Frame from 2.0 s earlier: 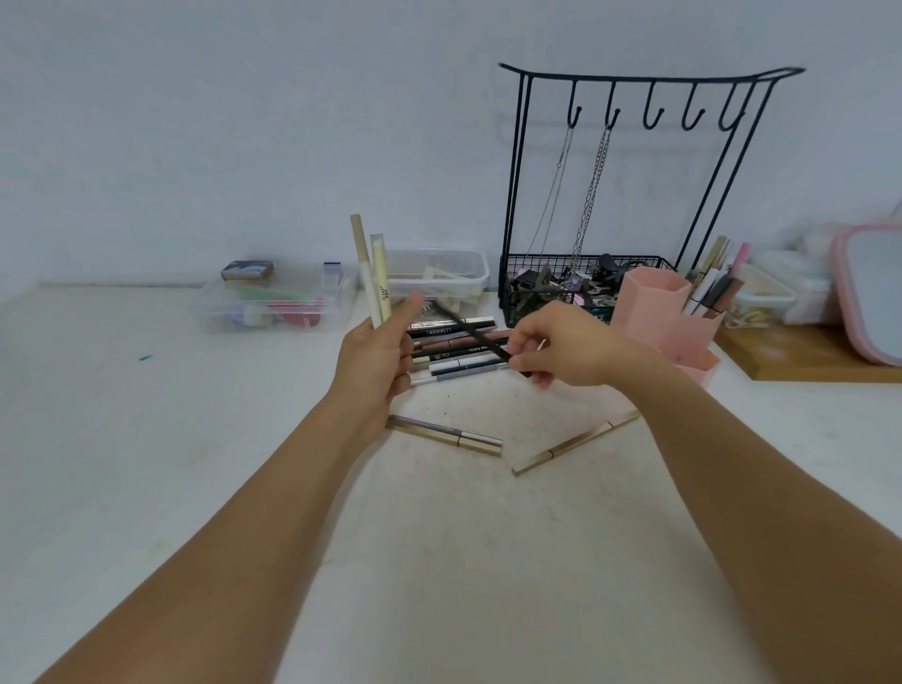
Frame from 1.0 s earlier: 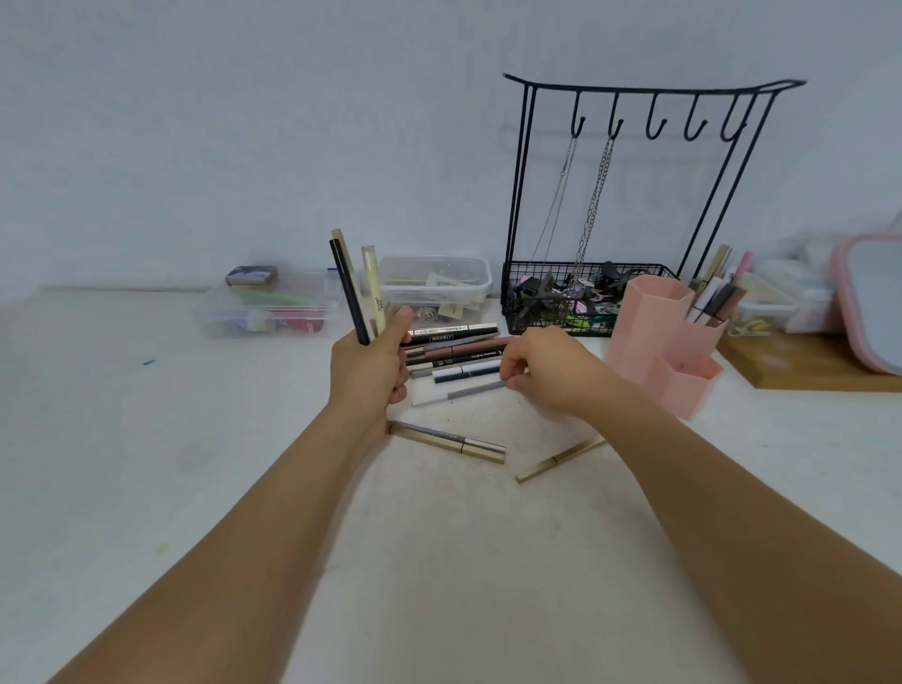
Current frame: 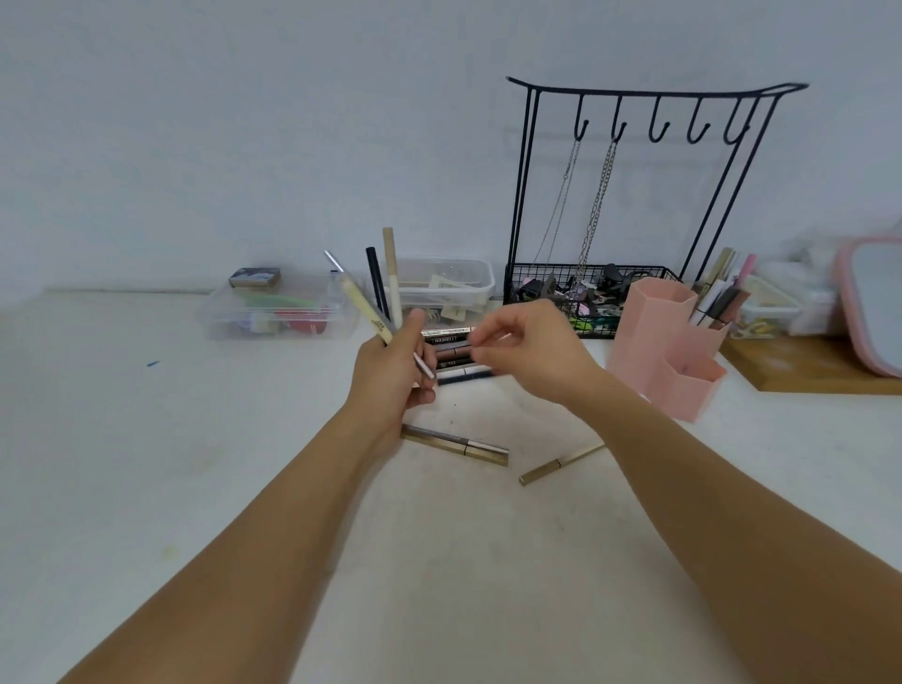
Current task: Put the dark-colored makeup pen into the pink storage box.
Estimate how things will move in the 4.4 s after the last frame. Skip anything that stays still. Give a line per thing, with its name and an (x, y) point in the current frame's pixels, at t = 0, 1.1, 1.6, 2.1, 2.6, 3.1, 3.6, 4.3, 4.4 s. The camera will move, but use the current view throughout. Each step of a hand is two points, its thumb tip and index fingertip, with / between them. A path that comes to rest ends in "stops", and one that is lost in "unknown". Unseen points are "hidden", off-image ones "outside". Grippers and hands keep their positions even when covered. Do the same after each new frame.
bunch of assorted makeup pens: (383, 299) (416, 297) (378, 293) (354, 296) (393, 296) (438, 304) (378, 294) (382, 298) (389, 297)
slim black makeup pen: (379, 292) (407, 297) (368, 291) (344, 296) (383, 296) (425, 307) (367, 294) (372, 299) (379, 299)
silver and grey makeup pen: (381, 316) (423, 285) (382, 279) (363, 283) hidden hidden hidden hidden hidden
navy makeup pen: (471, 377) (451, 301) (435, 297) (419, 292) (401, 288) (397, 286) (392, 285) (393, 291) (400, 290)
silver and grey makeup pen: (452, 437) (452, 437) (452, 437) (446, 438) (470, 294) (449, 304) hidden hidden hidden
white makeup pen: (472, 372) (472, 372) (472, 372) (472, 372) (472, 372) (477, 372) (481, 371) (469, 316) (457, 305)
left hand: (420, 309)/(427, 352) (449, 303)/(444, 354) (422, 291)/(414, 342) (398, 303)/(391, 341) (438, 295)/(429, 339) (475, 328)/(463, 361) (420, 304)/(401, 348) (432, 303)/(430, 334) (444, 307)/(440, 332)
right hand: (478, 357)/(473, 345) (449, 334)/(447, 335) (444, 352)/(439, 354) (446, 445)/(465, 442) (465, 324)/(460, 326) (444, 357)/(453, 354) (514, 367)/(506, 345) (497, 357)/(492, 358) (470, 353)/(467, 355)

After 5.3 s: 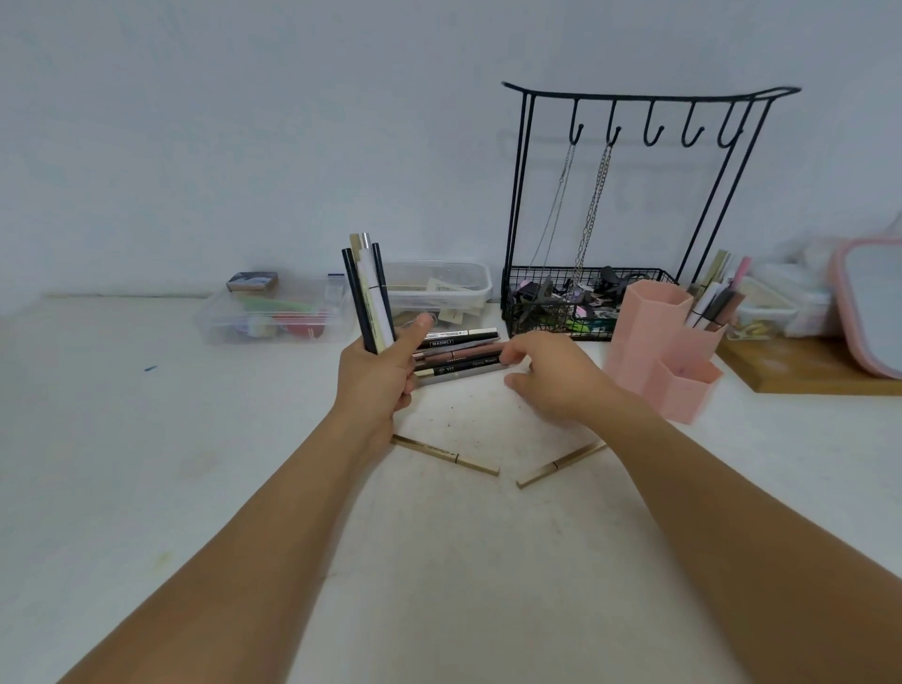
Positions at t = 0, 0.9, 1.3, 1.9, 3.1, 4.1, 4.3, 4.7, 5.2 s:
bunch of assorted makeup pens: (371, 300) (386, 300) (383, 301) (364, 299) (349, 302) (372, 298) (389, 301) (393, 305) (346, 300)
white makeup pen: (376, 300) (396, 302) (387, 301) (373, 301) hidden hidden hidden hidden hidden
grey makeup pen: hidden (426, 296) (398, 301) (376, 292) hidden hidden hidden hidden hidden
black makeup pen with pale gold cap: (459, 367) hidden hidden (460, 375) (360, 300) (389, 298) (404, 300) (391, 317) hidden
glossy black makeup pen: hidden hidden hidden (450, 364) (450, 364) (454, 322) (434, 294) (410, 319) (358, 299)
left hand: (430, 314)/(414, 338) (451, 313)/(444, 341) (432, 322)/(434, 353) (409, 309)/(386, 351) (399, 309)/(394, 339) (444, 313)/(410, 343) (463, 318)/(437, 339) (441, 320)/(450, 346) (398, 307)/(383, 341)
right hand: (509, 374)/(503, 357) (439, 357)/(437, 358) (438, 373)/(431, 367) (499, 377)/(487, 357) (468, 366)/(458, 340) (469, 343)/(467, 353) (439, 326)/(432, 328) (422, 371)/(421, 361) (464, 351)/(453, 318)

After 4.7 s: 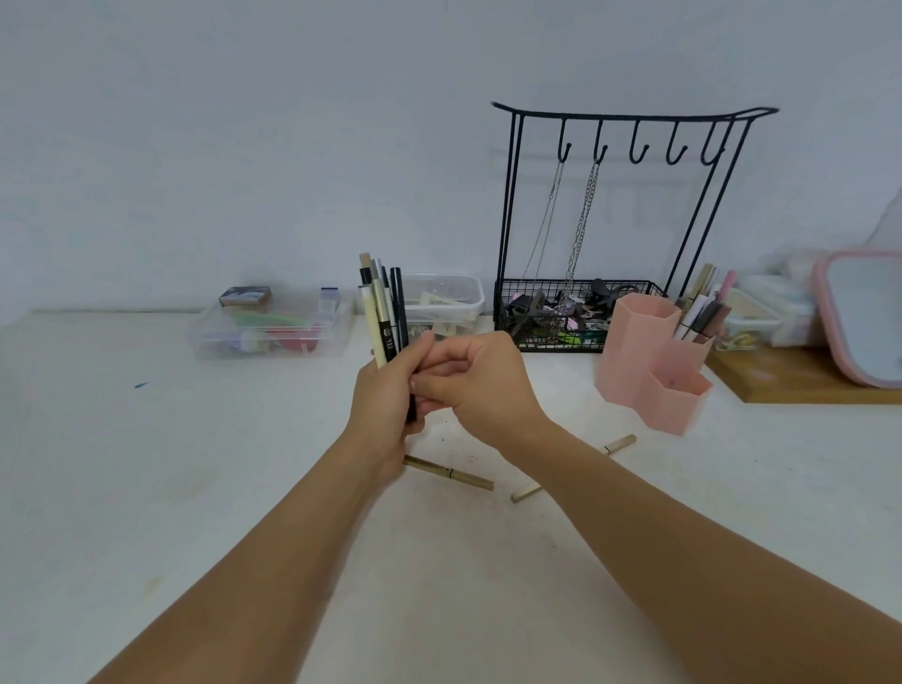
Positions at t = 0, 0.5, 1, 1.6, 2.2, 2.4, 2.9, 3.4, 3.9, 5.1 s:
bunch of assorted makeup pens: (386, 320) (340, 315) (345, 318) (356, 318) (383, 320) (389, 322) (377, 324) (344, 324) (341, 326) (396, 338)
black makeup pen with pale gold cap: (385, 333) hidden hidden (360, 331) (386, 330) hidden hidden hidden hidden hidden
glossy black makeup pen: (403, 334) (351, 314) (356, 315) (368, 314) (397, 315) (408, 317) (402, 314) (364, 313) (368, 312) hidden
lilac-grey makeup pen: hidden (425, 366) (428, 371) (444, 411) (436, 331) (433, 375) (411, 365) (389, 373) (389, 380) hidden
pink and silver makeup pen: hidden hidden hidden (444, 348) (444, 348) (444, 348) (444, 348) (444, 348) (438, 355) (424, 343)
thick black makeup pen: (432, 357) (432, 357) (423, 363) (436, 400) hidden hidden hidden (452, 404) stops
left hand: (434, 335)/(443, 360) (391, 322)/(376, 356) (390, 322)/(381, 356) (402, 326)/(396, 347) (443, 326)/(427, 364) (450, 336)/(438, 359) (425, 345)/(422, 364) (397, 330)/(391, 344) (395, 341)/(380, 356) (455, 340)/(451, 377)
right hand: (416, 386)/(414, 376) (457, 364)/(446, 331) (449, 373)/(441, 362) (469, 397)/(468, 406) (444, 357)/(440, 362) (432, 373)/(424, 373) (422, 403)/(423, 387) (506, 364)/(500, 350) (483, 348)/(473, 351) (450, 420)/(450, 405)

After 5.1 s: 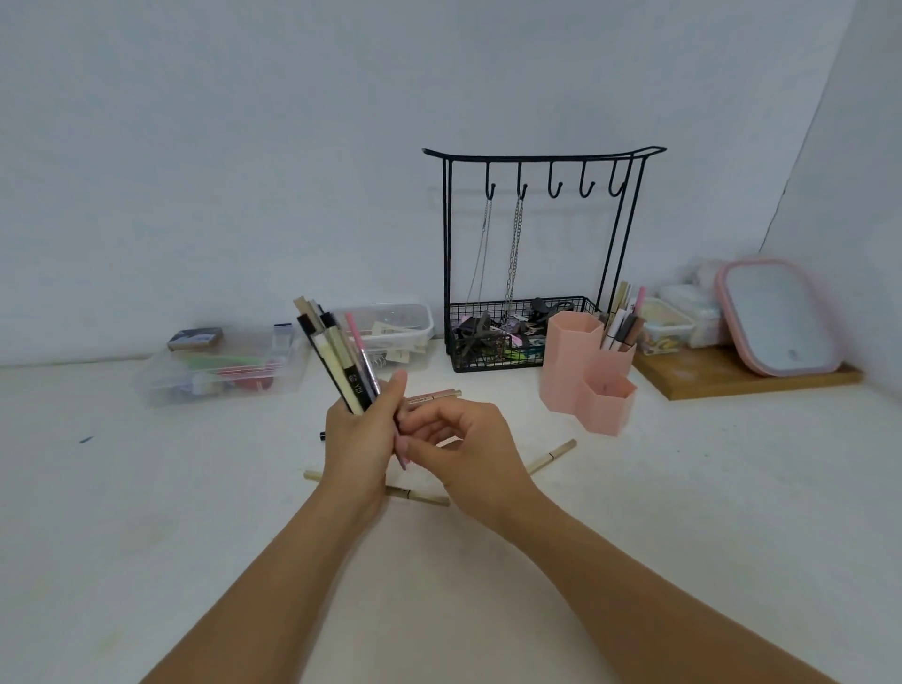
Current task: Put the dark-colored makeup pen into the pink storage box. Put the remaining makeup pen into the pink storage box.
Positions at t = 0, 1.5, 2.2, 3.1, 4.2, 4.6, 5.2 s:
bunch of assorted makeup pens: (347, 371) (527, 388) (620, 370) (643, 255) (582, 325) stops
pink and silver makeup pen: (371, 375) (570, 374) hidden (675, 248) hidden hidden (599, 319)
left hand: (403, 368)/(403, 403) (457, 381)/(500, 408) (556, 383)/(542, 335) (578, 368)/(555, 320) (585, 366)/(570, 332) (558, 354)/(566, 327) (390, 398)/(399, 383)
right hand: (403, 443)/(402, 430) (484, 356)/(506, 405) (597, 382)/(601, 392) (607, 226)/(611, 255) (567, 277)/(582, 268) (589, 305)/(610, 308) (464, 408)/(450, 374)

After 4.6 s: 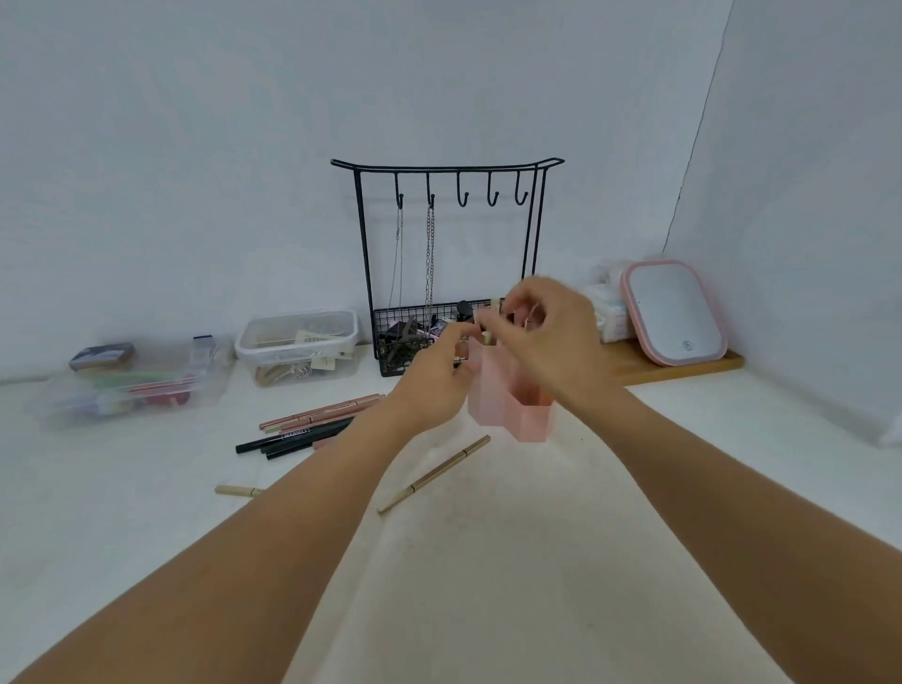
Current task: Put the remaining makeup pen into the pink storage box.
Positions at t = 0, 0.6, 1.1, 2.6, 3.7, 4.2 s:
rose-brown makeup pen: (317, 413) (317, 413) (305, 442) (240, 386) (243, 373) (238, 368)
dusty pink makeup pen: (333, 449) (333, 449) (333, 449) (346, 504) (265, 390) (237, 384)
left hand: (468, 356)/(476, 330) (306, 407)/(315, 392) (283, 431)/(288, 408) (278, 389)/(298, 404) (309, 377)/(316, 383) (276, 377)/(300, 383)
right hand: (485, 309)/(505, 311) (381, 412)/(368, 380) (343, 433)/(355, 430) (376, 505)/(402, 481) (300, 427)/(300, 428) (319, 419)/(329, 415)

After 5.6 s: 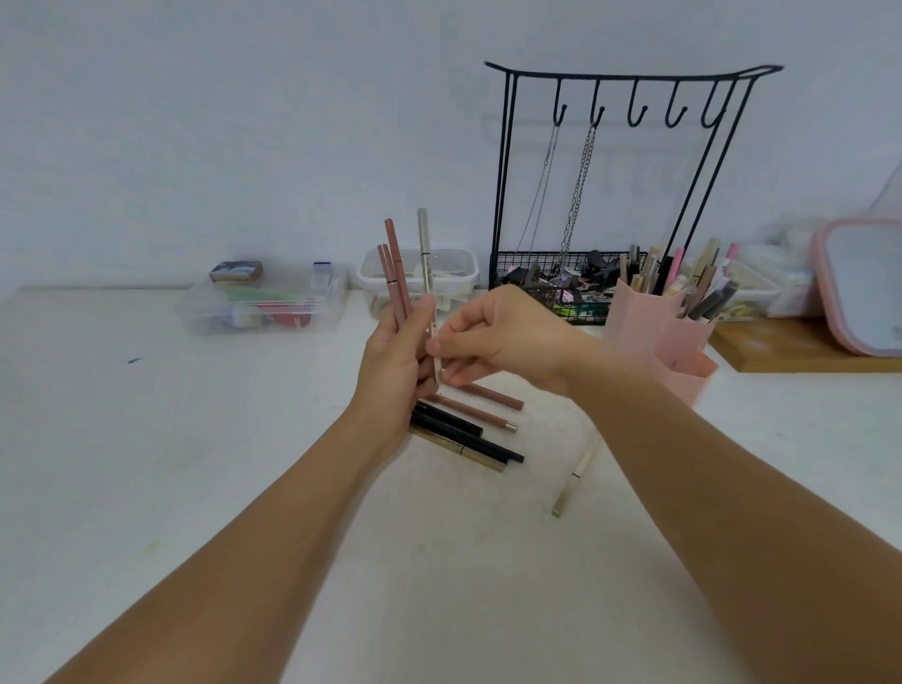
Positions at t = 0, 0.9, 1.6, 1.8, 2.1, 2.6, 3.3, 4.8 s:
rose-brown makeup pen: (399, 272) hidden (402, 270) (396, 270) (397, 276) (374, 271) stops
dusty pink makeup pen: (395, 295) hidden hidden hidden (381, 304) (363, 298) hidden hidden
champagne makeup pen: (430, 296) (370, 270) (393, 281) (391, 281) (390, 284) (366, 281) (368, 284) (351, 281)
rose-pink makeup pen: (479, 392) (466, 401) (427, 284) (413, 298) (408, 308) (388, 296) (387, 292) (369, 298)
rose makeup pen with silver tip: (469, 410) (469, 410) (469, 410) (469, 410) (469, 410) (467, 413) (474, 356) (362, 287)
black makeup pen with white lettering: (444, 417) (444, 417) (444, 417) (444, 417) (444, 417) (444, 417) (444, 417) (457, 382)
left hand: (431, 295)/(434, 314) (376, 282)/(393, 333) (415, 284)/(433, 342) (423, 284)/(441, 341) (421, 305)/(447, 331) (413, 294)/(402, 338) (400, 292)/(402, 334) (415, 310)/(389, 344)
right hand: (432, 354)/(439, 356) (472, 407)/(496, 403) (431, 327)/(432, 338) (422, 345)/(424, 350) (427, 369)/(429, 373) (445, 421)/(469, 412) (467, 364)/(463, 362) (468, 401)/(485, 394)

